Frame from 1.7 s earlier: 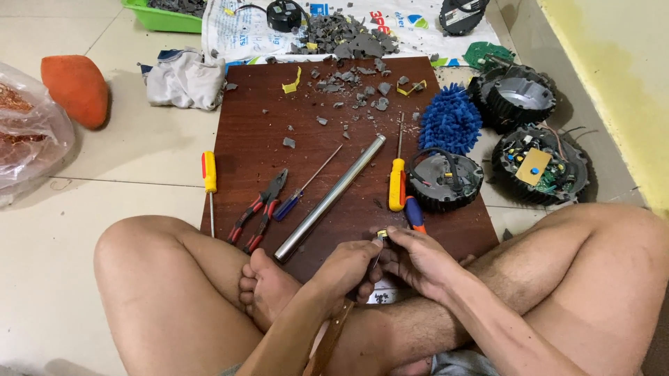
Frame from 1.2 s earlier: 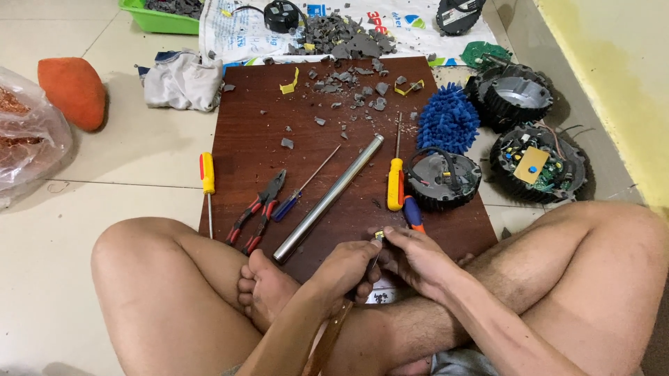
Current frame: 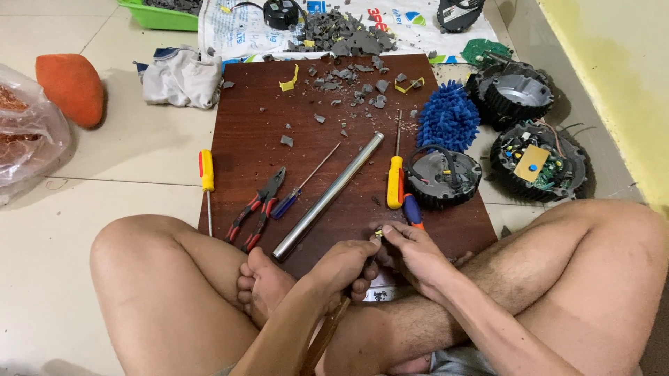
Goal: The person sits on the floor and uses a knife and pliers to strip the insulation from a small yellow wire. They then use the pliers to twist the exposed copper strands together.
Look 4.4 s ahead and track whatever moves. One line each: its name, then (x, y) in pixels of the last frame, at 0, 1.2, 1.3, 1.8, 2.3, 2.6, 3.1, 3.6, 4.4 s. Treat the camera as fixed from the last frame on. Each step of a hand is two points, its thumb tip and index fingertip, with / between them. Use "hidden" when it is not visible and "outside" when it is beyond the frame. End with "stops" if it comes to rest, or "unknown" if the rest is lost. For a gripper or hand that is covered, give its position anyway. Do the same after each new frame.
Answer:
wooden-handled knife: (346, 296) (351, 300) (352, 300) (353, 300) (359, 294) (360, 295) (355, 301) (353, 301) (335, 263)
small yellow transformer coil: (377, 234) (378, 237) (379, 237) (378, 237) (376, 240) (377, 240) (385, 233) (381, 229) (405, 233)
left hand: (373, 239)/(378, 251) (373, 246)/(382, 261) (377, 246)/(383, 261) (375, 245)/(382, 262) (375, 251)/(373, 259) (377, 252)/(375, 260) (376, 249)/(384, 266) (378, 245)/(385, 265) (393, 243)/(404, 231)
right hand: (385, 227)/(374, 226) (382, 230)/(378, 232) (379, 228)/(377, 231) (375, 236)/(375, 233) (376, 237)/(375, 236) (378, 236)/(373, 236) (389, 222)/(384, 224) (387, 218)/(380, 226) (412, 235)/(401, 228)

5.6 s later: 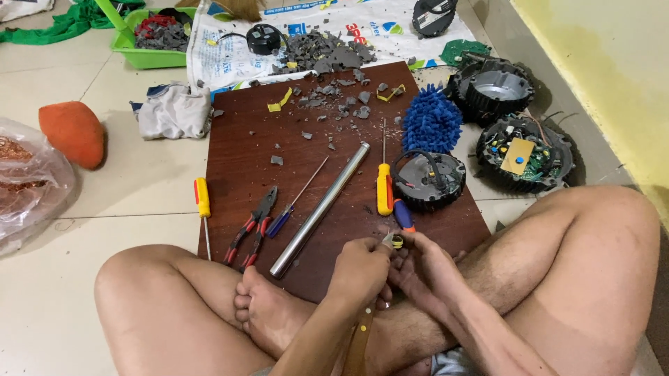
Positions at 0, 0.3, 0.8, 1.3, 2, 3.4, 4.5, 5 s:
wooden-handled knife: (369, 303) (366, 302) (363, 298) (366, 299) (374, 297) (329, 273) (334, 284) (338, 264)
small yellow transformer coil: (396, 241) (392, 240) (384, 228) (382, 230) (384, 229) (390, 226) (396, 228) (380, 237)
left hand: (385, 248)/(393, 265) (381, 250)/(388, 262) (378, 241)/(388, 256) (380, 242)/(389, 260) (380, 239)/(394, 253) (377, 238)/(389, 218) (388, 253)/(398, 242) (382, 250)/(381, 231)
right hand: (403, 235)/(395, 237) (397, 237)/(379, 234) (397, 235)/(384, 219) (394, 232)/(386, 222) (394, 233)/(389, 225) (403, 226)/(391, 219) (403, 219)/(406, 227) (385, 221)/(397, 234)

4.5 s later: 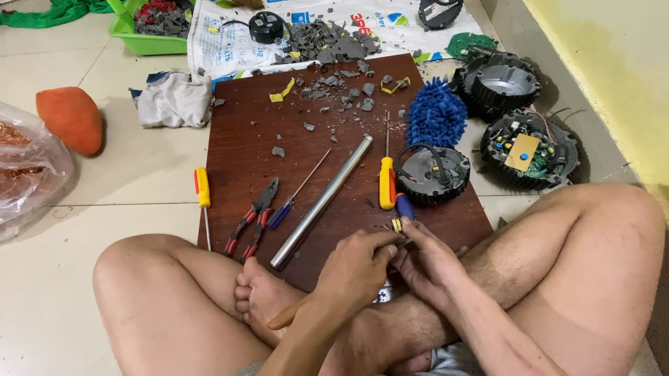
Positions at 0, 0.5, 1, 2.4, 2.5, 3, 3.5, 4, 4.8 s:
wooden-handled knife: (334, 282) (338, 261) (336, 259) (354, 280) (353, 280) (354, 287) stops
small yellow transformer coil: (397, 226) (382, 235) (373, 232) (353, 226) (355, 229) (363, 239) (364, 240) (360, 241) (369, 243)
left hand: (390, 252)/(400, 240) (383, 248)/(382, 228) (373, 240)/(369, 238) (348, 222)/(346, 231) (349, 224)/(348, 234) (354, 235)/(359, 237) (355, 238)/(361, 237) (351, 236)/(354, 239) (359, 239)/(371, 235)
right hand: (405, 217)/(408, 225) (387, 219)/(399, 232) (381, 224)/(384, 233) (385, 226)/(387, 235) (389, 223)/(391, 232) (374, 246)/(372, 228) (375, 247)/(376, 243) (370, 253)/(374, 258) (382, 239)/(376, 243)

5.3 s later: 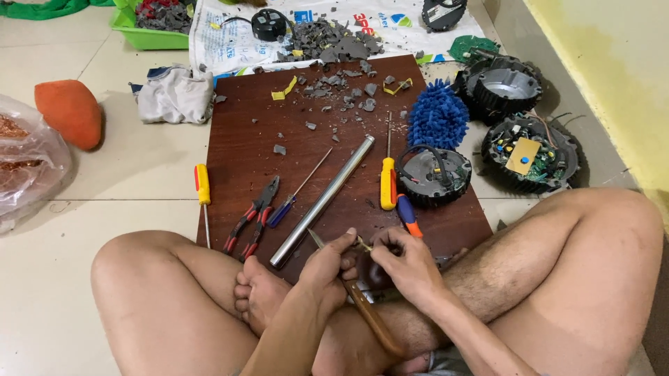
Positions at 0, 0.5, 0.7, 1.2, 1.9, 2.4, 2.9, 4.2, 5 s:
wooden-handled knife: (350, 286) (349, 286) (349, 287) (353, 291) (346, 282) (350, 293) (347, 295) hidden (328, 274)
small yellow transformer coil: (358, 241) (355, 240) (357, 240) (361, 248) (348, 240) (364, 240) (389, 226) (384, 224) (407, 215)
curled strip of yellow tape: (367, 247) (368, 236) (374, 238) (385, 239) (380, 235) hidden hidden hidden (389, 218)
left hand: (349, 232)/(353, 242) (348, 229)/(353, 239) (351, 230)/(355, 239) (358, 236)/(363, 245) (340, 228)/(346, 238) (355, 229)/(364, 242) (345, 211)/(367, 250) (377, 237)/(379, 229) (354, 248)/(349, 250)
right hand: (376, 254)/(373, 253) (370, 236)/(376, 232) (366, 247)/(364, 234) (373, 241)/(381, 251) (379, 239)/(378, 238) (375, 235)/(380, 213) (392, 232)/(376, 210) (390, 225)/(390, 216) (415, 217)/(413, 213)

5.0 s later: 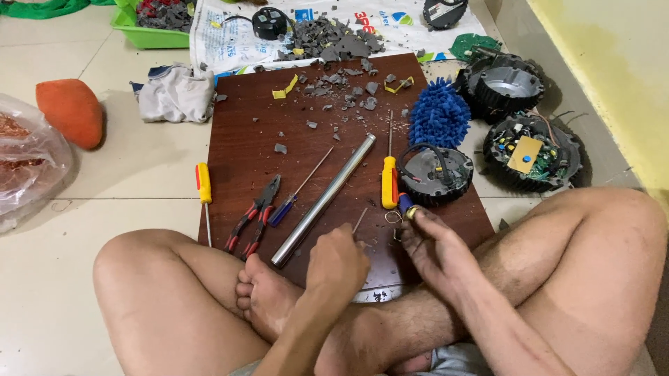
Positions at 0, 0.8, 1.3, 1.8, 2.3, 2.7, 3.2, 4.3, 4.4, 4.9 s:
wooden-handled knife: (331, 272) (337, 260) (340, 265) (323, 274) (335, 271) (333, 266) (314, 254) (349, 223) stops
small yellow transformer coil: (411, 213) (385, 224) (396, 221) (394, 230) (394, 230) (392, 221) (375, 247) (379, 233) (374, 239) (362, 238)
thin copper wire: hidden hidden hidden (371, 221) (369, 232) (367, 228) (366, 223) (428, 206) (429, 216) (421, 231)
left hand: (357, 246)/(352, 248) (377, 226)/(377, 219) (375, 237)/(378, 234) (349, 214)/(350, 219) (344, 210)/(353, 219) (385, 242)/(372, 250) (359, 209)/(353, 214) (393, 239)/(382, 232) (379, 246)/(375, 238) (354, 235)/(354, 228)
right hand: (419, 216)/(417, 211) (393, 220)/(392, 215) (403, 214)/(402, 212) (400, 220)/(395, 215) (402, 225)/(393, 213) (403, 219)/(399, 217) (384, 241)/(376, 229) (382, 238)/(380, 223) (384, 243)/(377, 235) (391, 233)/(387, 230)

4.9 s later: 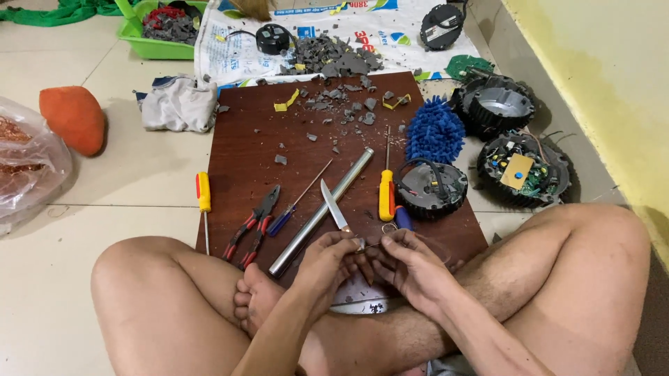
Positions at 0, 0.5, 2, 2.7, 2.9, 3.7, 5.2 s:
thin copper wire: (418, 238) (431, 221) (381, 227) (406, 221) hidden hidden hidden
left hand: (353, 242)/(353, 235) (360, 253)/(353, 244) (358, 247)/(360, 241) (350, 248)/(352, 244) (346, 232)/(353, 237) (353, 241)/(361, 243) (365, 243)/(363, 240)
right hand: (389, 240)/(385, 237) (408, 231)/(408, 229) (390, 254)/(378, 209) (392, 241)/(397, 247) (418, 216)/(419, 219) (557, 159)/(561, 156) (375, 254)/(373, 238)

